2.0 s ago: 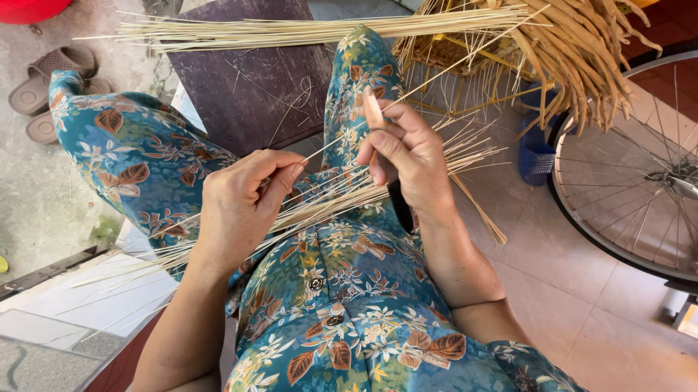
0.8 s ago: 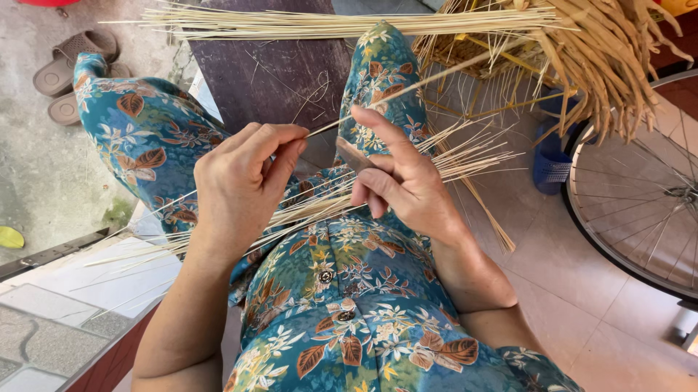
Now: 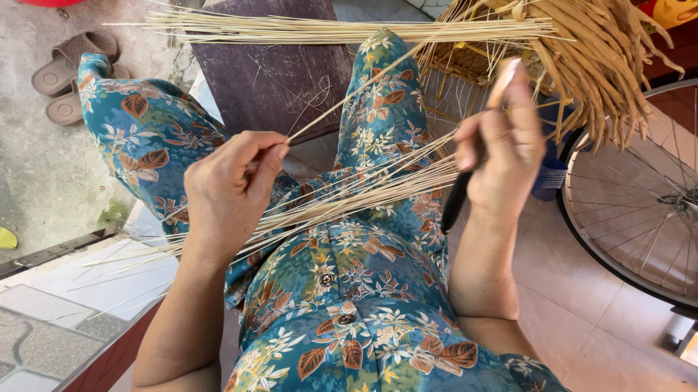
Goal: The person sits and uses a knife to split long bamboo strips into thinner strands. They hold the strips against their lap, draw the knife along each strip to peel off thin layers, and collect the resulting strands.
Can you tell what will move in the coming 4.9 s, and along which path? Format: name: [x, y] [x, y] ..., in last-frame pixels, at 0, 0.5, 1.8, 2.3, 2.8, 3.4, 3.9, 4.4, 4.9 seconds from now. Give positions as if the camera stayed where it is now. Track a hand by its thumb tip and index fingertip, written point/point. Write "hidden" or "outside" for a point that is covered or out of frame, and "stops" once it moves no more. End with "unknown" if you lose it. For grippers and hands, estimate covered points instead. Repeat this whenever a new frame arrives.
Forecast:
black-handled knife: [476, 147] [385, 187] [386, 189] [390, 184] [420, 165] [475, 159] [385, 187] [475, 149] [427, 166]
thin pale bamboo strip: [305, 128] [384, 136] [384, 134] [395, 126] [374, 141] [340, 126] [366, 141] [381, 140] [379, 143]
left hand: [286, 148]/[283, 141] [319, 186]/[318, 165] [238, 259]/[245, 251] [334, 179]/[325, 143] [304, 194]/[314, 182] [277, 182]/[290, 179] [306, 186]/[319, 186] [289, 187]/[303, 180] [325, 180]/[333, 167]
right hand: [479, 111]/[499, 69] [367, 161]/[357, 133] [369, 159]/[357, 135] [374, 153]/[361, 132] [416, 130]/[407, 111] [487, 118]/[487, 88] [366, 159]/[360, 137] [485, 110]/[481, 93] [425, 137]/[419, 116]

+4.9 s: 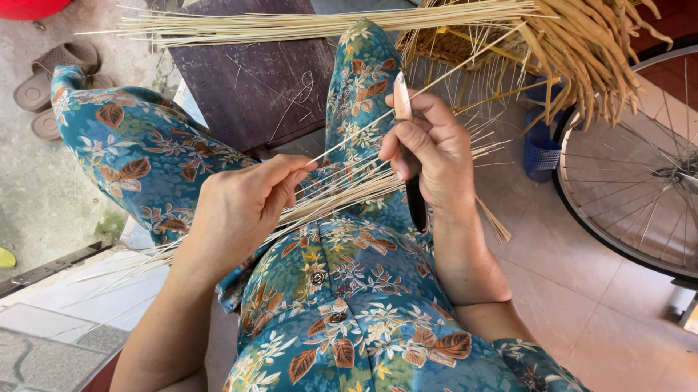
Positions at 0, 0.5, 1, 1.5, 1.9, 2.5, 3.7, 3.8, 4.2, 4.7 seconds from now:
black-handled knife: [409, 154] [437, 141] [487, 128] [381, 178] [400, 149] [429, 154] [481, 127] [464, 130] [361, 175] [458, 130]
thin pale bamboo strip: [354, 135] [353, 137] [343, 141] [344, 119] [346, 132] [329, 99] [318, 129] [313, 109] [345, 120] [336, 130]
left hand: [301, 178]/[308, 164] [288, 183]/[295, 171] [269, 185]/[279, 175] [293, 166]/[303, 163] [294, 173]/[304, 168] [283, 158]/[294, 157] [247, 174]/[259, 174] [247, 167]/[259, 166] [292, 163]/[300, 163] [252, 170]/[265, 169]
right hand: [404, 123]/[396, 102] [438, 103]/[431, 82] [504, 84]/[503, 67] [369, 152]/[359, 119] [392, 116]/[382, 101] [426, 119]/[426, 77] [498, 77]/[498, 52] [474, 89]/[479, 55] [340, 145]/[329, 119] [469, 88]/[463, 72]

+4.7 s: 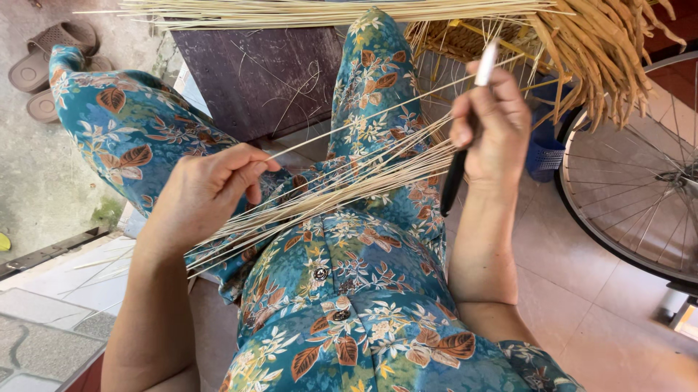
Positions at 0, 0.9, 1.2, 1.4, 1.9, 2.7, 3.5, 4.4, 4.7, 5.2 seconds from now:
black-handled knife: [467, 128] [418, 146] [395, 157] [398, 152] [395, 149] [393, 147] [373, 161] [434, 123] [452, 123] [473, 116]
thin pale bamboo strip: hidden hidden hidden hidden hidden hidden [325, 91] [381, 101] [378, 114] [373, 121]
left hand: [258, 165]/[271, 164] [338, 196]/[348, 177] [298, 83]/[298, 74] [286, 22]/[290, 24] [296, 11]/[298, 6] [283, 5]/[283, 4] [278, 133]/[276, 127] [275, 170]/[277, 163] [280, 182]/[280, 169] [266, 184]/[269, 175]
right hand: [479, 85]/[474, 69] [412, 109]/[400, 90] [374, 114]/[357, 102] [376, 110]/[359, 98] [371, 112]/[355, 102] [369, 108]/[352, 98] [356, 136]/[343, 96] [430, 83]/[420, 67] [450, 83]/[442, 66] [478, 77]/[469, 58]

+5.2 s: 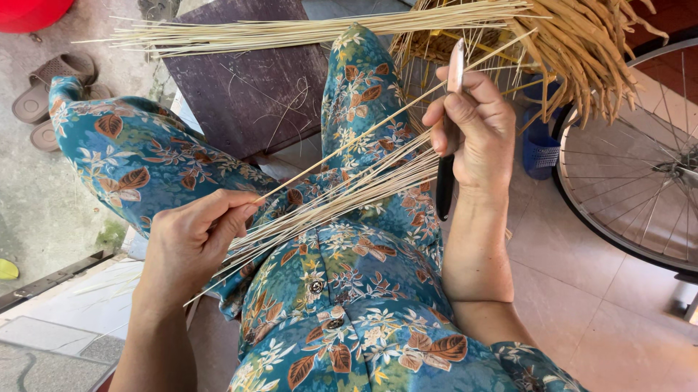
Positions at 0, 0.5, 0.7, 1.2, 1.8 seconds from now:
black-handled knife: [450, 130] [466, 121] [479, 118] [497, 121] [376, 155]
thin pale bamboo strip: [353, 140] [354, 140] [352, 143] [292, 114] [327, 125]
left hand: [250, 208]/[253, 198] [232, 216]/[236, 207] [224, 217]/[228, 209] [221, 194]/[227, 188] [266, 181]/[272, 174]
right hand: [452, 93]/[443, 75] [475, 84]/[473, 54] [493, 80]/[506, 37] [524, 77]/[527, 50] [357, 123]/[348, 101]

